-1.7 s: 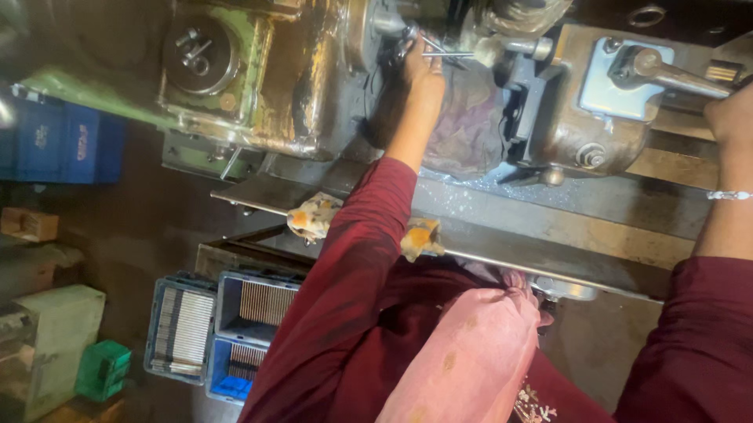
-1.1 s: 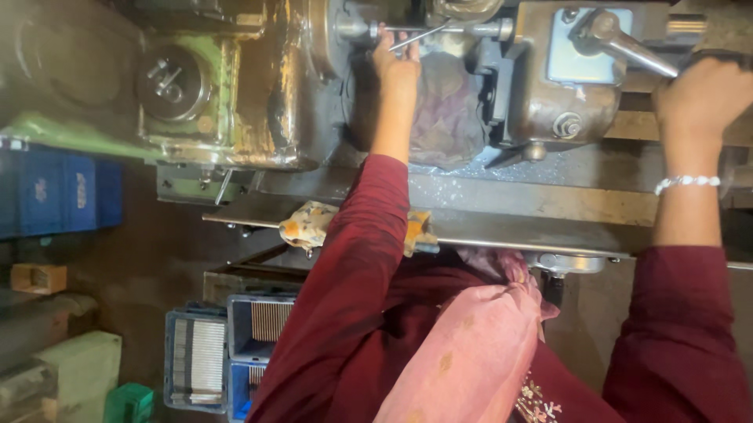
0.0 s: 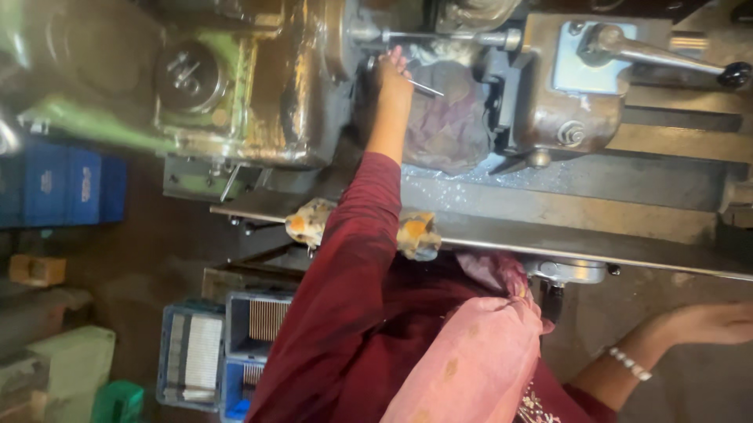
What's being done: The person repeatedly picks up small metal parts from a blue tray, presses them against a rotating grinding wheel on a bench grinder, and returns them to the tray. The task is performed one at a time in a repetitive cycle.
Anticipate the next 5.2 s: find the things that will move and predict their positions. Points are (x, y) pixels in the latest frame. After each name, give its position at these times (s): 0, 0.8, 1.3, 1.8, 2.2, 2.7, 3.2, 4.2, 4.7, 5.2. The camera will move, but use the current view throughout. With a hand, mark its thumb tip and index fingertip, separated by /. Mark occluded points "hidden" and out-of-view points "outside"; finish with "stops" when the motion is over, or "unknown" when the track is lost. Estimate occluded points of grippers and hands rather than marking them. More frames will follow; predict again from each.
thin steel rod: (416, 85) (341, 213) (282, 314) (253, 320) (284, 333) (311, 290) hidden hidden hidden hidden
thin steel rod: hidden hidden hidden hidden hidden hidden hidden hidden (306, 268) (311, 298)
ring-shaped metal clamp with screw: (372, 65) (306, 285) (312, 292) (305, 315) (297, 288) (395, 242) (431, 260) (417, 253) (308, 268) (316, 293)
left hand: (380, 58)/(390, 52) (319, 269)/(319, 280) (317, 280)/(310, 297) (308, 308)/(292, 323) (299, 284)/(301, 294) (312, 276)/(311, 269) (324, 257)/(323, 249) (315, 297)/(314, 296) (306, 277)/(312, 268) (298, 293)/(320, 288)
right hand: outside/(746, 283) (399, 277)/(393, 269) (344, 276)/(338, 285) (330, 291)/(327, 302) (314, 274)/(323, 286) (379, 246)/(389, 238) (437, 260)/(437, 258) (424, 253)/(427, 251) (317, 269)/(323, 267) (330, 305)/(331, 301)

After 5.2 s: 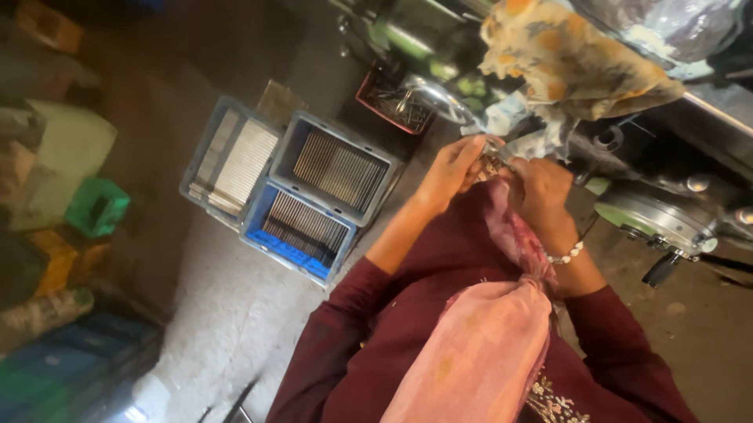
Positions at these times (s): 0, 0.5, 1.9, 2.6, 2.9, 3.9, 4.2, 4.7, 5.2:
thin steel rod: (485, 153) hidden hidden hidden hidden outside outside outside outside
ring-shaped metal clamp with screw: (494, 149) (532, 166) (621, 135) outside outside outside outside outside outside
left hand: (478, 140)/(500, 147) (533, 168)/(542, 152) (617, 121)/(586, 147) outside outside outside outside outside outside
right hand: (501, 170)/(513, 163) (564, 189)/(561, 185) (635, 164)/(654, 147) outside outside unknown

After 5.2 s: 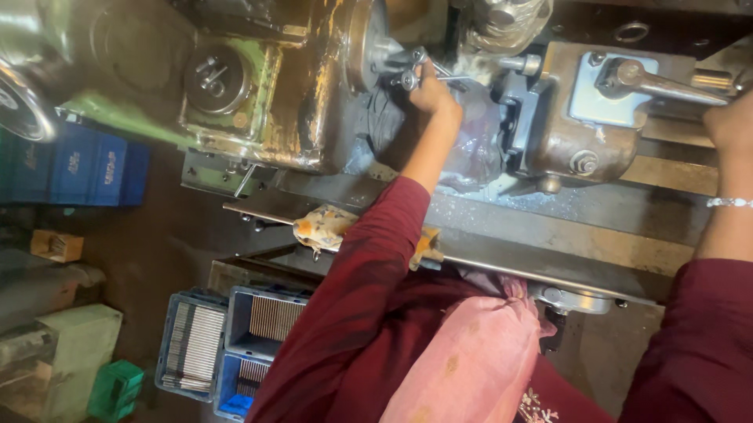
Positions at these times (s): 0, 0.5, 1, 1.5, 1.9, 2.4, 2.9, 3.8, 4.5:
tailstock lever with black knob: (679, 90) (685, 94) (686, 90) (687, 86) (678, 100) (689, 86) (702, 91) hidden hidden
thin steel rod: (452, 79) (451, 66) (446, 69) (443, 62) (450, 59) (453, 57) (444, 96) hidden outside
thin steel rod: (440, 68) (438, 60) (446, 66) (456, 56) (462, 53) (461, 48) (462, 52) hidden hidden
ring-shaped metal clamp with screw: (407, 80) (401, 77) (399, 78) (399, 81) (400, 77) (402, 73) (403, 69) (282, 337) outside
left hand: (427, 61)/(427, 62) (418, 56)/(417, 57) (418, 58)/(416, 57) (418, 58)/(422, 53) (420, 52)/(424, 49) (421, 48)/(425, 42) (416, 60)/(421, 59) (333, 283)/(331, 293) (291, 345)/(279, 358)
right hand: (708, 109)/(720, 104) (702, 101)/(718, 91) (697, 104)/(720, 96) (700, 103)/(717, 99) (706, 137)/(721, 136) (733, 117)/outside (682, 312)/(690, 305) (384, 288)/(384, 288) (320, 322)/(321, 334)

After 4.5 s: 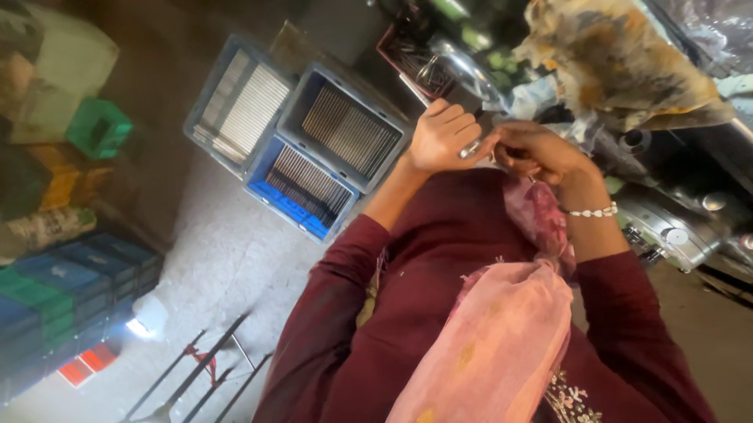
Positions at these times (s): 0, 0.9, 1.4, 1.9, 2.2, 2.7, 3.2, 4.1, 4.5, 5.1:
thin steel rod: (418, 93) (398, 132) hidden hidden hidden hidden hidden hidden hidden hidden
thin steel rod: hidden hidden hidden hidden hidden (407, 117) (474, 158) (541, 105) hidden hidden
ring-shaped metal clamp with screw: (469, 149) (615, 157) (643, 184) (616, 169) (618, 170) (527, 125) (545, 112) (551, 217) (582, 168) (642, 72)
left hand: (491, 132)/(468, 141) (406, 127)/(410, 116) (419, 118)/(419, 109) (386, 171)/(386, 161) (389, 174)/(391, 165) (410, 112)/(409, 102) (528, 85)/(545, 99) (556, 212)/(549, 190) (638, 63)/(608, 92) (623, 57)/(612, 99)
right hand: (502, 130)/(496, 145) (632, 170)/(633, 171) (641, 189)/(642, 190) (631, 181)/(636, 183) (632, 178)/(635, 180) (534, 128)/(541, 126) (549, 116)/(563, 112) (530, 192)/(536, 206) (654, 124)/(664, 113) (665, 128)/(685, 109)

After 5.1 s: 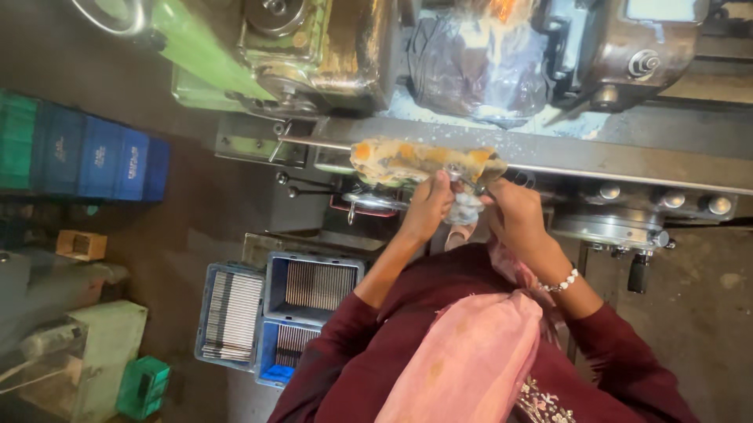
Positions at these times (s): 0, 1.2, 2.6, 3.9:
thin steel rod: hidden hidden (519, 22) (495, 8)
ring-shaped metal clamp with screw: hidden hidden outside (445, 4)
ring-shaped metal clamp with screw: (455, 176) (498, 155) outside outside
left hand: (441, 172)/(458, 193) (491, 155)/(509, 160) outside outside
right hand: (490, 202)/(488, 190) (533, 183)/(554, 169) outside outside

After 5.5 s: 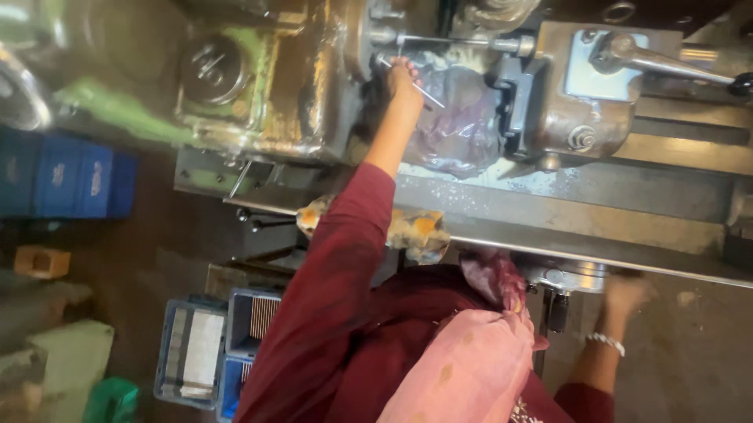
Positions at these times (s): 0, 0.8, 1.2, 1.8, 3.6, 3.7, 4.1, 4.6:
thin steel rod: (418, 88) hidden hidden (243, 318) hidden (316, 300) hidden hidden
ring-shaped metal clamp with screw: (382, 61) (330, 250) (317, 285) (298, 310) (398, 250) (426, 246) (467, 267) (465, 252)
left hand: (399, 54)/(407, 53) (340, 253)/(335, 254) (322, 280)/(313, 288) (296, 304)/(288, 315) (330, 284)/(326, 277) (318, 288)/(314, 278) (330, 266)/(329, 257) (315, 300)/(304, 296)
right hand: (630, 262)/(637, 251) (381, 248)/(377, 253) (349, 262)/(343, 273) (326, 284)/(326, 298) (402, 252)/(404, 246) (439, 247)/(441, 244) (483, 270)/(483, 265) (482, 255)/(483, 253)

